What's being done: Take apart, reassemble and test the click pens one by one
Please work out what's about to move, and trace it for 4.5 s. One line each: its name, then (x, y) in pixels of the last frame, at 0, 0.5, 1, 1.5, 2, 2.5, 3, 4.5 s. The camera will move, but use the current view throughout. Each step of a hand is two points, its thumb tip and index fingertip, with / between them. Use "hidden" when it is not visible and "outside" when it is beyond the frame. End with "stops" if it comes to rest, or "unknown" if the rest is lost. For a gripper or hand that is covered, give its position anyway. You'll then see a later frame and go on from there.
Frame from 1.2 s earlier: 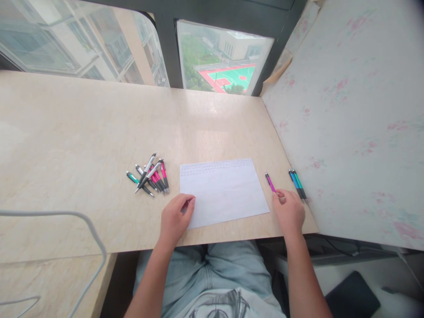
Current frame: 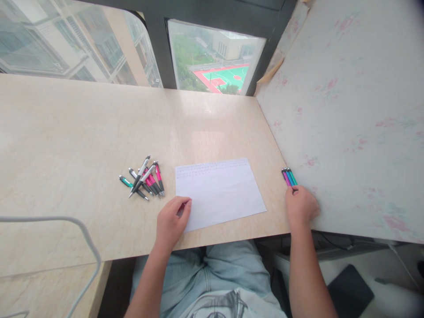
white click pen: (142, 170) (142, 170) (142, 170) (142, 170) (143, 176) (143, 174) (193, 189) (200, 220)
black rubber pen grip: hidden hidden hidden hidden hidden hidden (198, 204) (220, 216)
left hand: (189, 204)/(191, 204) (189, 204)/(191, 205) (184, 203)/(186, 201) (134, 190)/(129, 188) (141, 187)/(140, 180) (138, 186)/(136, 188) (202, 210)/(203, 211) (214, 220)/(215, 213)
right hand: (293, 189)/(293, 189) (293, 189)/(294, 187) (251, 195)/(249, 195) (241, 199)/(239, 200) (242, 198)/(240, 199) (243, 197)/(241, 198) (245, 199)/(243, 192) (229, 205)/(229, 225)

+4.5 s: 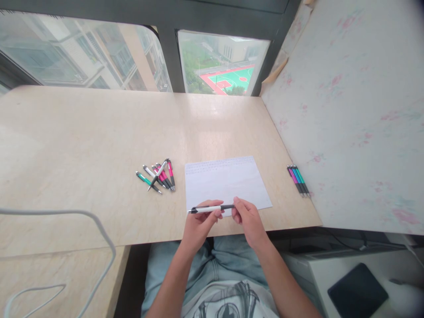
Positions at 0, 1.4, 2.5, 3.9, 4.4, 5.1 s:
white click pen: (208, 209) (201, 205) (189, 193) stops
small silver pen tip cone: hidden (229, 204) (234, 192) (208, 174) stops
black rubber pen grip: (227, 207) (220, 204) (206, 191) (209, 192) (219, 192) (215, 173)
left hand: (221, 210)/(222, 204) (214, 205)/(216, 202) (202, 194)/(202, 191) (204, 195)/(205, 191) (202, 194)/(204, 192) (201, 194)/(203, 190)
right hand: (235, 197)/(235, 216) (231, 202)/(228, 202) (235, 194)/(233, 194) (223, 179)/(216, 182) (225, 192)/(224, 193) (219, 176)/(218, 176)

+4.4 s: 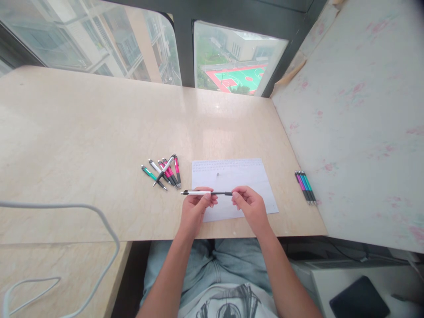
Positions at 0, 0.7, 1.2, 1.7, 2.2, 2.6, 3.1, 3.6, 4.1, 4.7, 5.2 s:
white click pen: (198, 193) (197, 193) (198, 192) (201, 194) (201, 196) (206, 202) (205, 199) (205, 199) (209, 203) (206, 201) (207, 199)
black rubber pen grip: (229, 193) (223, 173) (220, 176) stops
black lower barrel tube: (219, 193) (217, 191) (218, 192) (222, 197) (222, 197) (225, 196) (224, 195) (225, 197) (229, 200) stops
left hand: (211, 194)/(212, 191) (210, 194)/(211, 190) (211, 194)/(212, 191) (212, 196)/(214, 194) (213, 198)/(214, 195) (220, 204)/(220, 196) (214, 198)/(217, 195) (214, 196)/(216, 197) (219, 202)/(221, 200) (216, 201)/(217, 201) (217, 203)/(217, 200)
right hand: (234, 193)/(233, 194) (227, 177)/(226, 176) (234, 183)/(225, 191) (226, 195)/(226, 204) (226, 194)/(225, 203) (231, 188)/(228, 207) (227, 191)/(224, 208) (225, 197)/(223, 205) (232, 196)/(228, 197) (232, 198)/(229, 202) (232, 199)/(228, 201)

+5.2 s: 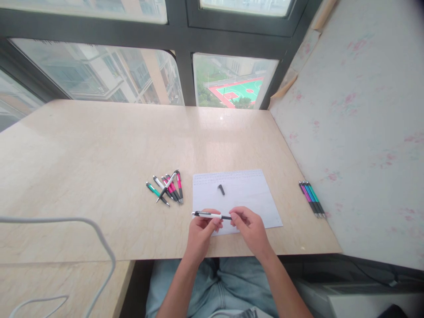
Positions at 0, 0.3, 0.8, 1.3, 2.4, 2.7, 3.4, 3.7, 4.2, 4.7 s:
white click pen: (208, 215) (208, 215) (206, 215) (206, 216) (201, 212) (196, 212) (200, 212) (199, 212) (204, 213) (205, 214)
black lower barrel tube: (228, 217) (228, 217) (227, 216) (227, 217) (231, 213) (235, 213) (230, 188) (225, 190) stops
left hand: (218, 218)/(218, 215) (217, 217)/(217, 215) (217, 217)/(218, 215) (217, 218)/(217, 215) (209, 215)/(210, 212) (201, 214)/(202, 211) (208, 214)/(210, 211) (209, 214)/(210, 211) (213, 215)/(214, 211) (216, 216)/(216, 213)
right hand: (233, 214)/(230, 216) (233, 215)/(231, 214) (232, 217)/(230, 214) (233, 215)/(230, 218) (237, 213)/(235, 214) (241, 213)/(239, 214) (235, 189)/(233, 190) (231, 189)/(231, 195) (231, 215)/(229, 221) (232, 218)/(229, 221)

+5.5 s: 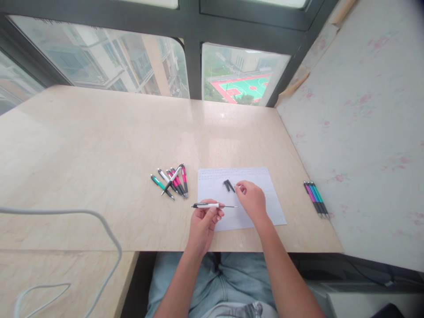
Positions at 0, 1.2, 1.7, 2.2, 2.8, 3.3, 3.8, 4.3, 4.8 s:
white click pen: (207, 205) (208, 205) (208, 205) (210, 207) (221, 212) (221, 212) (215, 209) stops
thin pen ink refill: (227, 207) (253, 203) (244, 192) (235, 189) stops
left hand: (216, 207)/(216, 204) (217, 207)/(218, 205) (217, 208)/(218, 204) (219, 209)/(220, 206) (230, 215)/(229, 212) (231, 216)/(228, 213) (225, 213)/(222, 209) stops
right hand: (239, 187)/(237, 189) (263, 213)/(259, 214) (249, 198)/(250, 203) (238, 197)/(237, 200) (233, 209)/(230, 210) (235, 211)/(230, 212) (236, 212)/(233, 211) (250, 196)/(248, 195) (246, 189)/(241, 188)

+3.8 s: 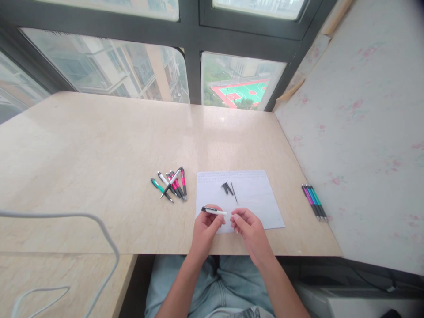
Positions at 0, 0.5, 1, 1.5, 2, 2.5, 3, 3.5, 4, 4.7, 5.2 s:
white click pen: (213, 211) (213, 211) (214, 211) (216, 212) (222, 217) (226, 209) (242, 201) (245, 190) stops
left hand: (224, 216)/(221, 211) (222, 215)/(221, 211) (222, 215)/(221, 211) (226, 216)/(223, 212) (229, 221)/(229, 219) (229, 219)/(229, 215) (232, 222)/(235, 217) (231, 221)/(234, 218) (234, 229)/(240, 226) (231, 225)/(236, 222) (231, 224)/(236, 222)
right hand: (235, 215)/(232, 214) (249, 199)/(246, 198) (245, 191)/(240, 191) (228, 217)/(223, 218) (234, 215)/(228, 219) (236, 217)/(233, 218) (243, 204)/(242, 204) (250, 194)/(249, 196) (249, 217)/(250, 228) (256, 214)/(255, 225) (256, 214)/(254, 225)

